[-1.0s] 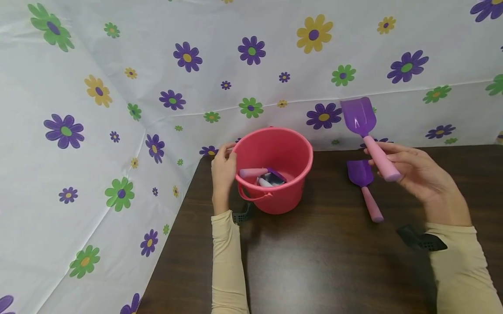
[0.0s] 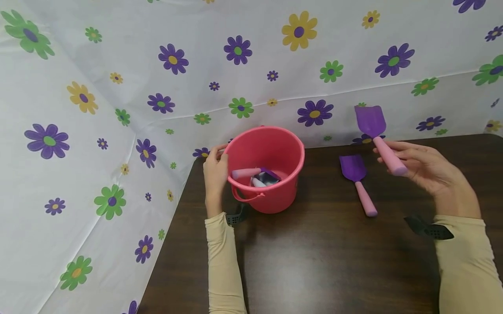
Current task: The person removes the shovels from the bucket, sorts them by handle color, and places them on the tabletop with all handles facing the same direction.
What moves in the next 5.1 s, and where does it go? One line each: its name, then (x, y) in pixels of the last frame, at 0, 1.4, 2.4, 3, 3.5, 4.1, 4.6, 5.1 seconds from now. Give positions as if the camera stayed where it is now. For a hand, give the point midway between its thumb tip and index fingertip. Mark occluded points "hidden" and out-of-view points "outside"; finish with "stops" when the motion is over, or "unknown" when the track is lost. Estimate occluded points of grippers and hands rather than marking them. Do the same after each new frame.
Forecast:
purple toy shovel with pink handle: (377, 140) (392, 163) (393, 175) stops
right hand: (394, 146) (411, 169) (413, 179) (413, 180) (409, 179) (414, 173) (417, 169) (422, 158)

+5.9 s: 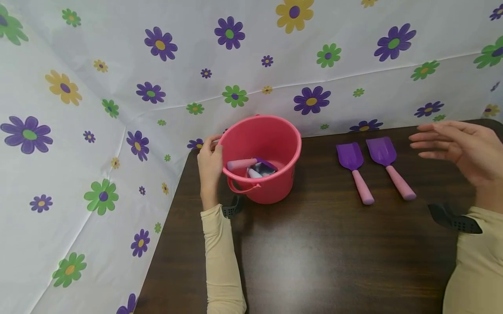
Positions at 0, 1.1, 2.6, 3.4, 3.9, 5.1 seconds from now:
purple toy shovel with pink handle: (255, 161) (255, 161) (255, 161) (255, 161) (255, 161) (242, 163)
right hand: (429, 126) (382, 132) (249, 152) (237, 149) (239, 151) (234, 162)

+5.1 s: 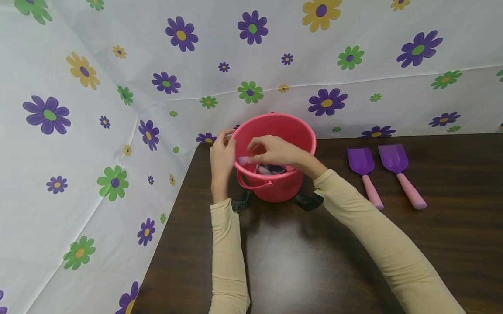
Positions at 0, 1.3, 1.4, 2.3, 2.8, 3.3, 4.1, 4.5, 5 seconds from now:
purple toy shovel with pink handle: (251, 160) (256, 166) (256, 166) (256, 160) (256, 157) (256, 153) (259, 147) (260, 145) (264, 139)
right hand: (247, 159) (252, 174) (253, 174) (254, 164) (253, 163) (253, 158) (256, 151) (258, 149) (258, 142)

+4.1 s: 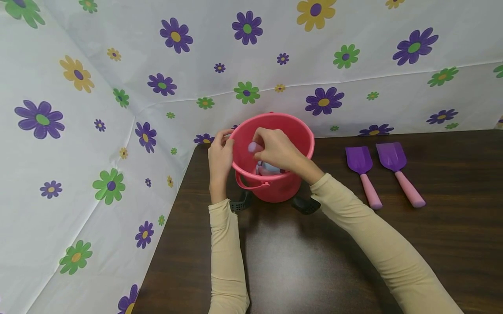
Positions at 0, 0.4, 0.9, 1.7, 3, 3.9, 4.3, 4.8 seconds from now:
purple toy shovel with pink handle: (255, 148) (256, 146) (258, 140) (265, 134) (269, 143) (270, 147) stops
right hand: (253, 152) (254, 150) (255, 142) (260, 133) (264, 131) stops

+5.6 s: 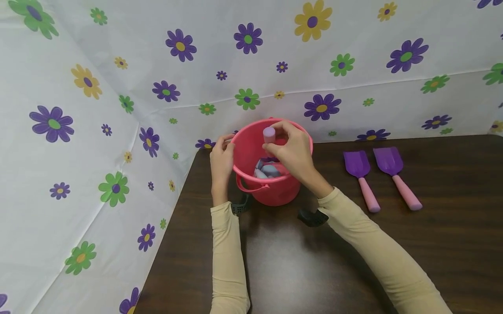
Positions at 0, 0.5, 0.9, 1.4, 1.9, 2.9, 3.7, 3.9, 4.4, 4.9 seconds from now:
purple toy shovel with pink handle: (270, 147) (275, 148) (279, 150) (282, 149) (291, 143) (371, 115) (400, 120) (404, 123) (420, 136) (432, 140)
right hand: (266, 137) (275, 142) (280, 145) (285, 145) (298, 142) (392, 108) (424, 109) (428, 111) (441, 120) (451, 127)

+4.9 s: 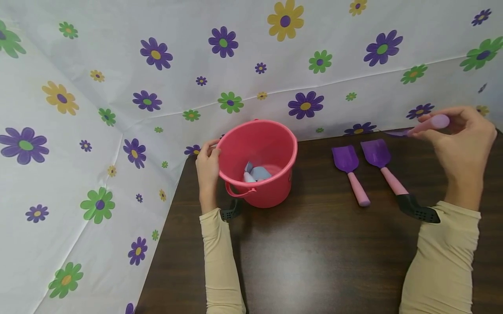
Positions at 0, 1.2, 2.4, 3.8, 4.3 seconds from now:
purple toy shovel with pink handle: (412, 132) (427, 141) (428, 151) hidden hidden
right hand: (429, 117) (445, 129) (444, 142) unknown

